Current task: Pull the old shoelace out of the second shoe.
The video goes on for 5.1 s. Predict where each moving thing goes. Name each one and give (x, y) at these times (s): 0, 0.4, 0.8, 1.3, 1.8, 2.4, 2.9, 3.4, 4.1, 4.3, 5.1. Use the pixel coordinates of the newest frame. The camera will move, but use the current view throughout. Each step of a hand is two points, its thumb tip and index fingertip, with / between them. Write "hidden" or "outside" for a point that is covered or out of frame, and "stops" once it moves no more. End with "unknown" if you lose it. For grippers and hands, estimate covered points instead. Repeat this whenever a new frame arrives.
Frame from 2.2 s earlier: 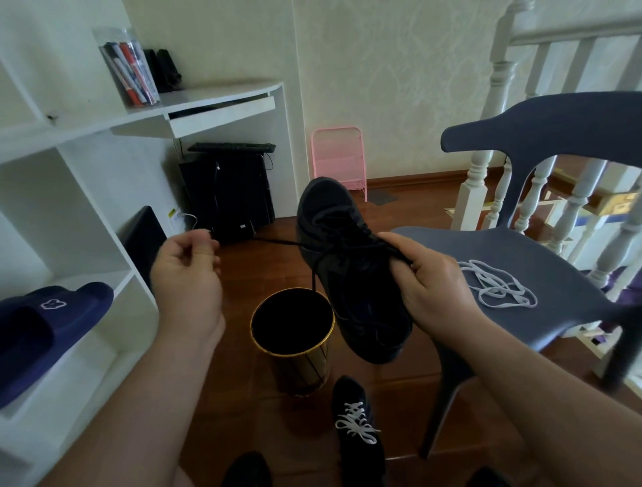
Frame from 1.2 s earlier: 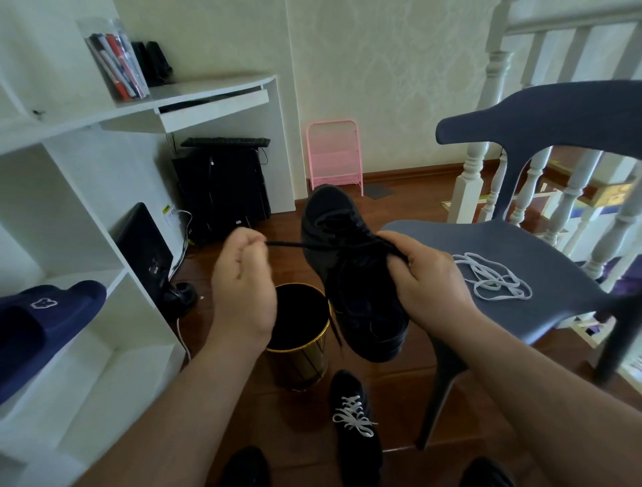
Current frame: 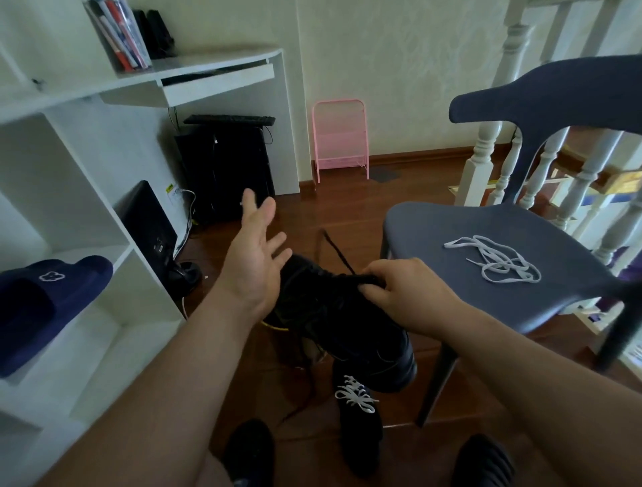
black sneaker: (339, 316) (351, 319) (351, 298) (348, 302) (350, 288) (359, 281) (364, 270) (344, 273) (344, 306) (349, 316) (351, 304)
black shoelace: (323, 286) (344, 271) (332, 256) (347, 260) (340, 253) (336, 256) (339, 249) (342, 226) (346, 252) (348, 257) (349, 251)
left hand: (273, 201)/(256, 190) (349, 274)/(342, 272) (333, 252)/(335, 269) (357, 258)/(350, 267) (342, 267)/(331, 287) (315, 288)/(304, 288) (293, 274)/(285, 267) (309, 240)/(306, 253) (334, 256)/(322, 277) stops
right hand: (361, 282)/(358, 282) (354, 274)/(363, 285) (375, 253)/(382, 271) (358, 260)/(363, 269) (367, 252)/(368, 260) (383, 243)/(388, 255) (398, 234)/(406, 252) (379, 244)/(393, 266) (351, 255)/(342, 245) (351, 264)/(351, 257) (347, 259)/(348, 253)

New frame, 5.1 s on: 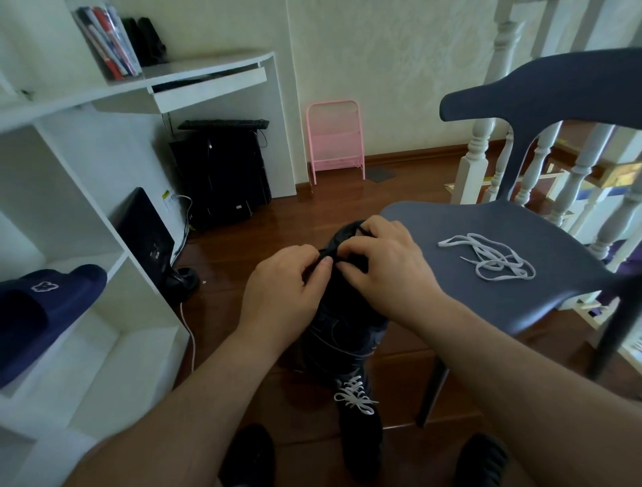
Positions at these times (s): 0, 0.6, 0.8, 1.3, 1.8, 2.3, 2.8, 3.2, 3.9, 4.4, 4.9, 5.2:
black sneaker: (341, 306) (332, 286) (335, 298) (329, 280) (340, 287) (347, 298) (341, 303) (341, 302) (339, 306) (340, 306) (330, 295) (337, 307)
black shoelace: (339, 253) (342, 236) (335, 249) (379, 246) (340, 245) (337, 253) (339, 257) (348, 264) (353, 267) (355, 266) (374, 266) (373, 291)
left hand: (326, 257)/(315, 282) (309, 245)/(299, 269) (322, 253)/(311, 277) (294, 238)/(285, 266) (318, 251)/(316, 264) (328, 256)/(328, 249) (325, 252)/(325, 265) (326, 254)/(323, 265) (324, 253)/(324, 267) (328, 255)/(326, 266) (305, 244)/(304, 262) (326, 255)/(320, 272)
right hand: (337, 261)/(338, 255) (377, 255)/(365, 244) (336, 261)/(332, 256) (416, 226)/(418, 242) (347, 257)/(340, 241) (339, 256)/(340, 267) (334, 261)/(341, 265) (336, 258)/(337, 266) (351, 266)/(351, 277) (335, 272)/(344, 270) (394, 260)/(407, 254) (341, 262)/(343, 272)

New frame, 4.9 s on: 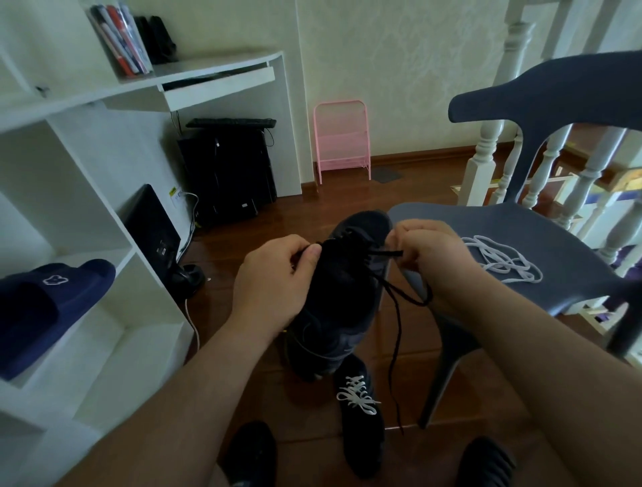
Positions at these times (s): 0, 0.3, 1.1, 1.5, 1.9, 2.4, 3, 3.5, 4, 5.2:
black sneaker: (337, 294) (343, 306) (342, 309) (343, 266) (347, 270) (341, 272) (330, 254) (319, 266) (330, 274) (315, 254)
black shoelace: (381, 266) (379, 291) (381, 273) (377, 249) (360, 242) (355, 247) (352, 241) (344, 242) (350, 247) (339, 246)
left hand: (313, 243)/(312, 260) (333, 254)/(327, 271) (333, 258)/(330, 273) (305, 232)/(308, 247) (303, 250)/(320, 255) (301, 242)/(315, 245) (277, 227)/(295, 239) (275, 234)/(292, 246) (283, 239)/(302, 244) (261, 232)/(279, 238)
right hand: (402, 260)/(415, 255) (348, 262)/(350, 271) (370, 244)/(355, 227) (388, 244)/(386, 244) (377, 236)/(363, 240) (359, 263)/(358, 267) (358, 250)/(361, 240) (364, 240)/(356, 240) (360, 250)/(363, 266) (373, 237)/(368, 223)

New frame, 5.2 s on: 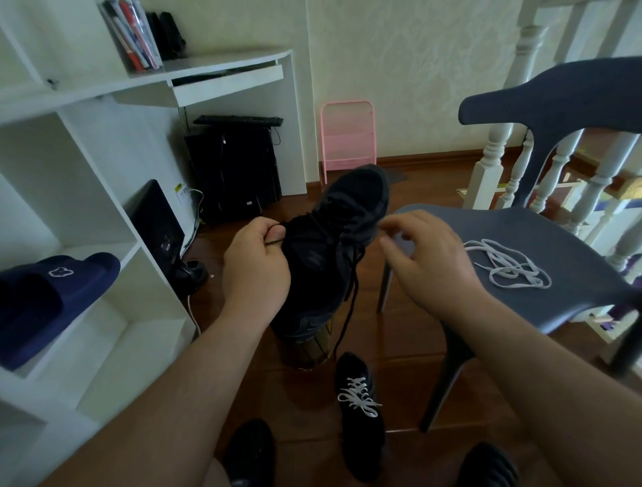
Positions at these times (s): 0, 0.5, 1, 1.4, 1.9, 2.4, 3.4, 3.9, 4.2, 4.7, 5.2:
black sneaker: (323, 253) (330, 264) (324, 255) (358, 244) (358, 281) (354, 291) (348, 290) (354, 279) (356, 269) (363, 282) (362, 283)
black shoelace: (347, 246) (362, 257) (350, 255) (352, 212) (344, 239) (333, 250) (332, 245) (331, 240) (319, 249) (337, 254) (334, 254)
left hand: (269, 229)/(286, 236) (287, 229)/(297, 234) (277, 226)/(284, 236) (331, 246)/(332, 252) (347, 247)/(346, 247) (343, 256)/(341, 259) (322, 251)/(329, 257) (336, 246)/(340, 255) (296, 233)/(292, 264) (348, 265)/(342, 267) (334, 264)/(338, 284)
right hand: (382, 237)/(377, 223) (374, 255)/(381, 261) (353, 258)/(378, 287) (403, 228)/(413, 253) (378, 242)/(382, 255) (369, 250)/(379, 267) (364, 255)/(363, 265) (372, 245)/(372, 251) (384, 231)/(384, 246) (374, 244)/(376, 251) (383, 239)/(386, 253)

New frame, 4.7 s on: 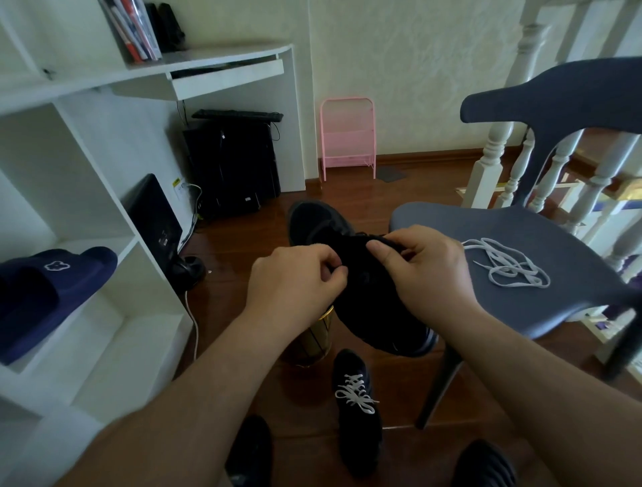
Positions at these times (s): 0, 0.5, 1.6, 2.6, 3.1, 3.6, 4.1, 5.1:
black sneaker: (364, 279) (363, 280) (374, 265) (381, 265) (367, 274) (367, 256) (358, 249) (352, 293)
black shoelace: (338, 251) (335, 251) (326, 233) (335, 237) (335, 236) (333, 221) (341, 210) (332, 250)
left hand: (349, 262)/(343, 264) (335, 260)/(338, 281) (275, 217)/(273, 251) (290, 225)/(299, 225) (357, 252)/(333, 253) (324, 242)/(319, 221) (309, 235)/(312, 225) (341, 238)/(342, 251)
right hand: (375, 241)/(377, 248) (384, 236)/(387, 250) (405, 221)/(405, 238) (411, 218)/(407, 231) (389, 231)/(390, 246) (417, 214)/(418, 247) (400, 222)/(397, 238) (360, 250)/(364, 257)

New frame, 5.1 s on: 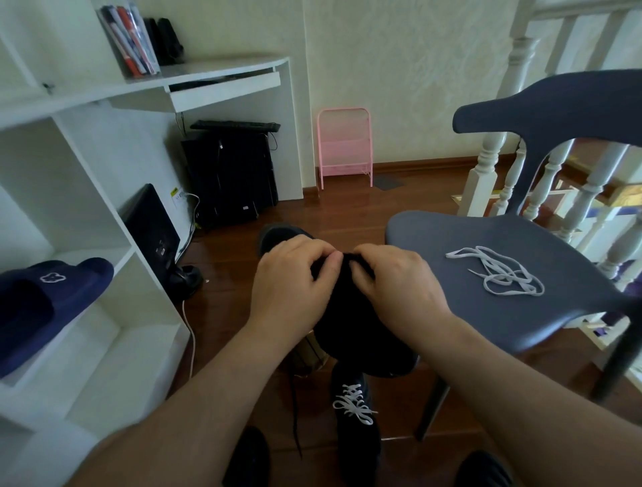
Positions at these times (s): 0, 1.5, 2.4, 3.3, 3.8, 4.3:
black sneaker: (346, 303) (342, 294) (335, 273) (340, 291) (339, 294) (340, 306)
black shoelace: (326, 261) (341, 250) (332, 222) (352, 236) (351, 237) (340, 259)
left hand: (334, 249)/(336, 262) (346, 255)/(351, 264) (300, 243)/(306, 241) (315, 246)/(321, 250) (310, 247)/(315, 253) (320, 253)/(326, 260)
right hand: (354, 260)/(358, 268) (358, 253)/(357, 255) (373, 253)/(371, 260) (368, 245)/(376, 254) (370, 258)/(358, 237) (339, 274)/(334, 255)

